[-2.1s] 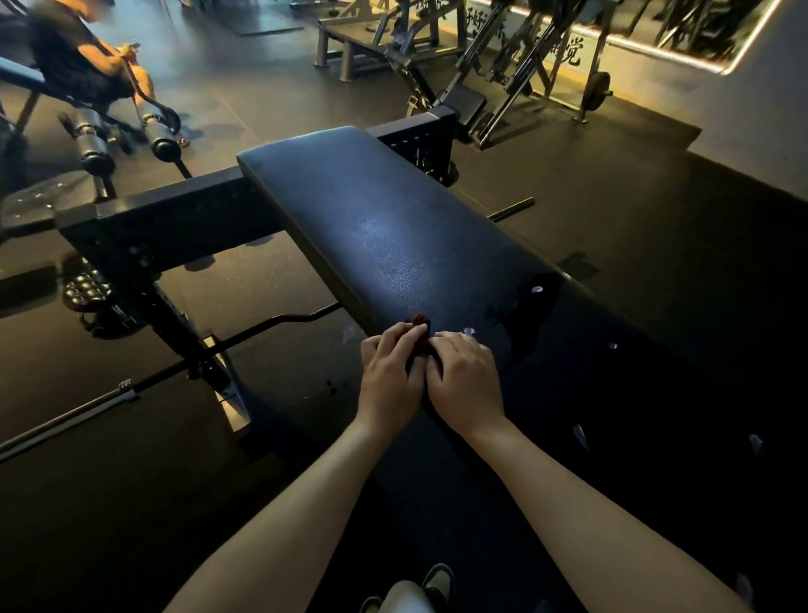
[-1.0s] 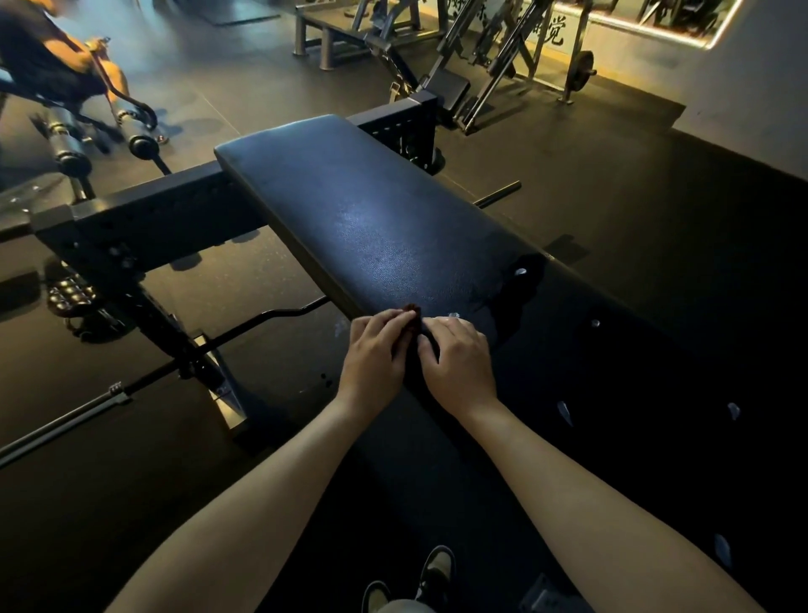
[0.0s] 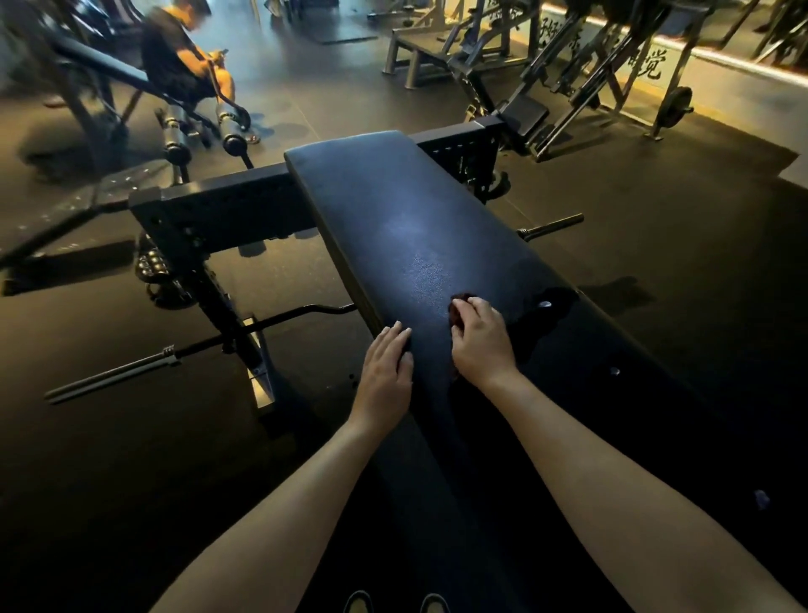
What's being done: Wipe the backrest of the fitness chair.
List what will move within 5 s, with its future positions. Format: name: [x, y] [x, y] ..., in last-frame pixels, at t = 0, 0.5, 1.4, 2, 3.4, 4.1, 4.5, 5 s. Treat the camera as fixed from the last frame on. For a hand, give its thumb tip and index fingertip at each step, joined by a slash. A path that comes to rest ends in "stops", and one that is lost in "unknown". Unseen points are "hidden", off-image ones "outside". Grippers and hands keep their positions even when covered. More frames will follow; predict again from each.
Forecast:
small dark red cloth: [460, 310] [449, 307] [471, 314] [480, 313] [508, 310] [501, 313] [514, 314] [521, 301]
left hand: [407, 353]/[406, 326] [407, 352]/[405, 325] [418, 354]/[415, 326] [418, 357]/[417, 329] [456, 344]/[451, 318] [489, 327]/[487, 303] [503, 312]/[504, 293] [508, 314]/[506, 296]
right hand: [455, 328]/[458, 304] [450, 325]/[449, 302] [471, 329]/[479, 304] [479, 337]/[477, 316] [519, 325]/[512, 307] [513, 332]/[505, 315] [518, 328]/[508, 315] [521, 326]/[514, 313]

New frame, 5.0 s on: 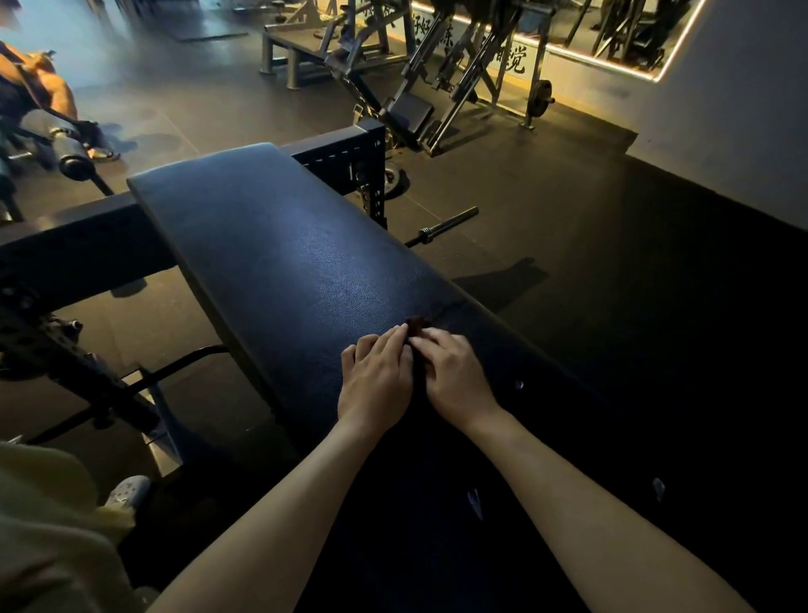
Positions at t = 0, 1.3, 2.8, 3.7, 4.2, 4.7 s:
small dark red cloth: [418, 329] [407, 322] [390, 329] [400, 318] [443, 294] [431, 298]
left hand: [405, 348]/[402, 324] [390, 339]/[388, 322] [376, 345]/[378, 329] [381, 333]/[383, 313] [390, 324]/[392, 306] [391, 323]/[392, 308]
right hand: [421, 357]/[413, 342] [413, 357]/[400, 338] [396, 364]/[385, 340] [413, 327]/[409, 302] [439, 313]/[436, 294] [431, 313]/[436, 289]

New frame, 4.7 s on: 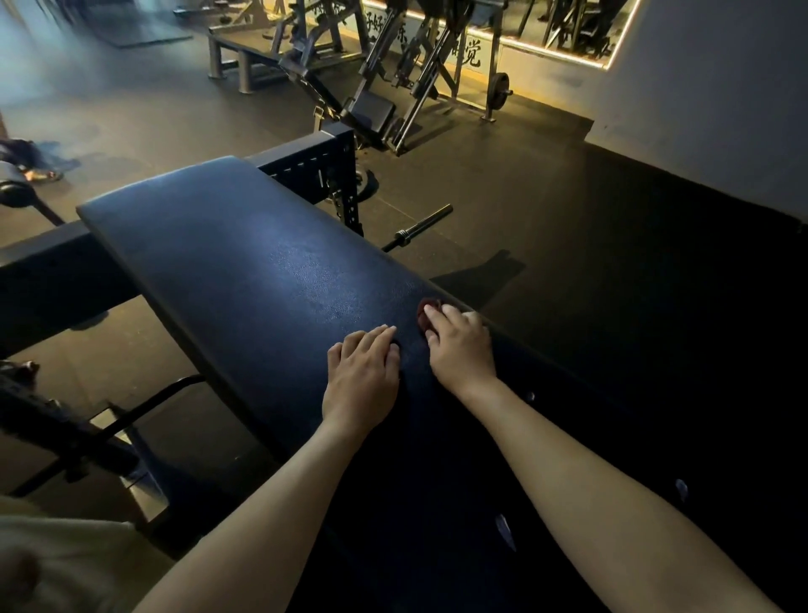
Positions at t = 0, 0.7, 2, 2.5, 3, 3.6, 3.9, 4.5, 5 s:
small dark red cloth: [429, 313] [376, 354] [355, 393] [297, 428] [314, 448] [357, 480] [336, 470] [390, 518] [395, 527]
left hand: [393, 347]/[390, 328] [354, 378]/[357, 358] [297, 460]/[303, 418] [291, 463]/[291, 417] [315, 484]/[317, 449] [351, 522]/[357, 480] [346, 508]/[343, 469] [392, 564]/[391, 519] [407, 569]/[403, 523]
right hand: [431, 330]/[433, 303] [372, 383]/[368, 361] [357, 411]/[359, 380] [297, 462]/[293, 434] [347, 494]/[354, 463] [371, 522]/[372, 495] [373, 529]/[375, 491] [409, 574]/[404, 537] [428, 592]/[421, 545]

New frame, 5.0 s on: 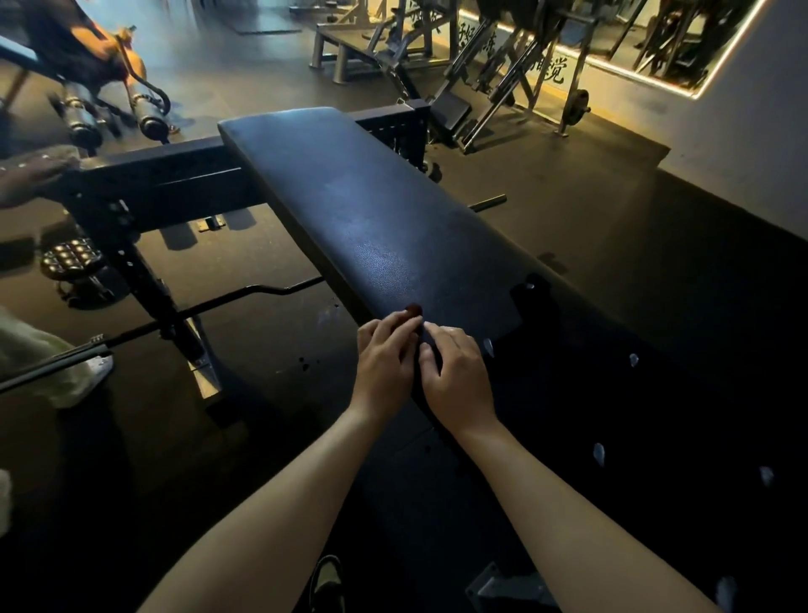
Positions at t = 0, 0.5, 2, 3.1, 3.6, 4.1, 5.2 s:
small dark red cloth: [413, 316] [422, 323] [483, 320] [443, 344] [440, 342] [424, 328] [438, 289]
left hand: [416, 338]/[418, 321] [418, 343]/[423, 317] [428, 350]/[429, 327] [428, 360]/[429, 335] [420, 364]/[421, 335] [408, 348]/[408, 322] [424, 307]/[423, 291]
right hand: [428, 347]/[428, 327] [428, 350]/[428, 327] [466, 352]/[471, 328] [443, 378]/[438, 353] [434, 383]/[428, 353] [429, 363]/[420, 337] [434, 318]/[433, 297]

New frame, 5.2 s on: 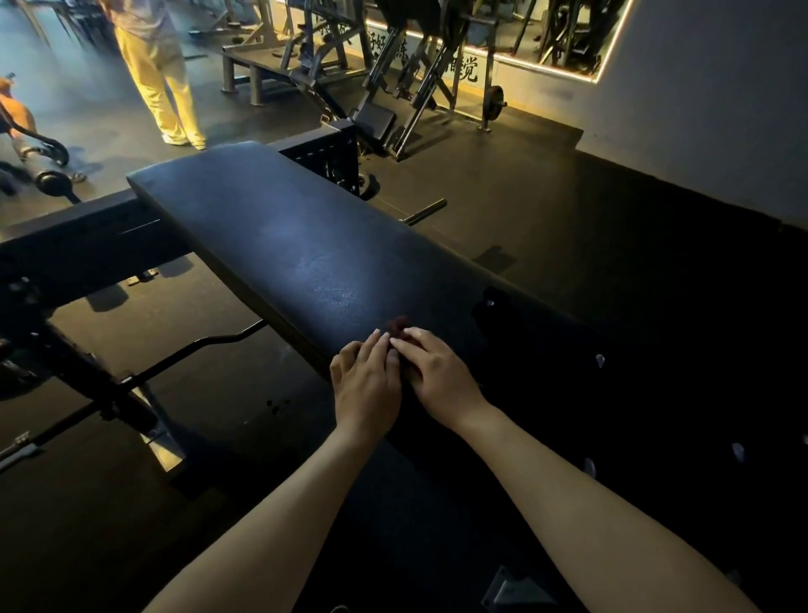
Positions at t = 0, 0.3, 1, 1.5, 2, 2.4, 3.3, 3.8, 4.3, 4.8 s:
small dark red cloth: [400, 329] [459, 318] [507, 291] [502, 285] [455, 306] [449, 304] [485, 265] [481, 264] [508, 288] [502, 308]
left hand: [390, 351]/[385, 331] [428, 350]/[418, 327] [461, 329]/[451, 311] [463, 317]/[453, 300] [450, 322]/[434, 311] [439, 320]/[432, 305] [463, 288]/[453, 275] [465, 279]/[456, 268] [496, 308]/[489, 291] [495, 321]/[485, 308]
right hand: [402, 361]/[396, 337] [461, 345]/[457, 320] [507, 315]/[505, 289] [497, 305]/[495, 282] [458, 335]/[448, 314] [457, 332]/[443, 318] [490, 275]/[485, 257] [480, 273]/[482, 257] [502, 311]/[500, 290] [500, 334]/[493, 312]

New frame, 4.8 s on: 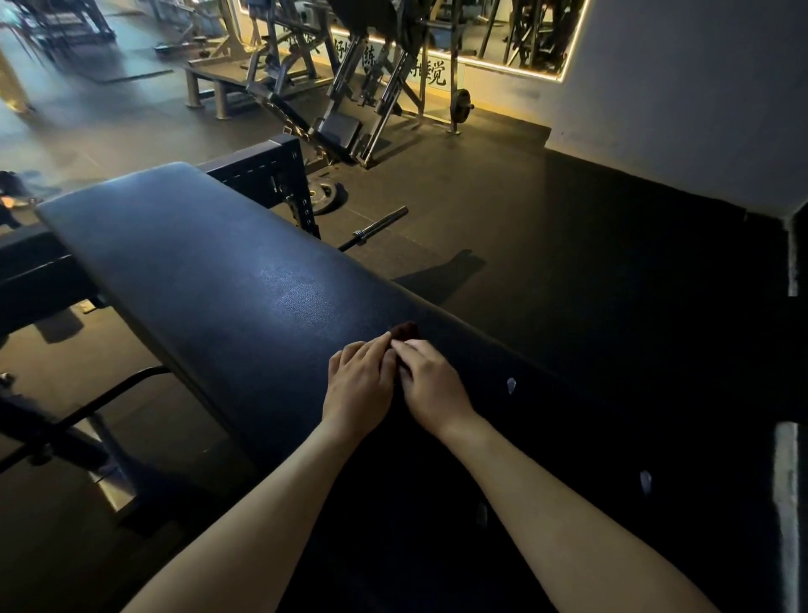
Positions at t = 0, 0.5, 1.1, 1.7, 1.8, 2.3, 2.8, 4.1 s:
small dark red cloth: [404, 335] [394, 349] [400, 319] [363, 332] [337, 361] [316, 411] [311, 420] [335, 466]
left hand: [391, 352]/[390, 335] [364, 372]/[363, 350] [351, 358]/[348, 336] [332, 362]/[332, 345] [317, 387]/[322, 369] [300, 451]/[301, 418] [270, 482]/[263, 440] [326, 496]/[329, 461]
right hand: [402, 363]/[397, 339] [402, 362]/[399, 336] [385, 348]/[385, 324] [360, 364]/[347, 344] [339, 398]/[322, 376] [321, 449]/[306, 421] [304, 462]/[295, 429] [347, 513]/[348, 480]

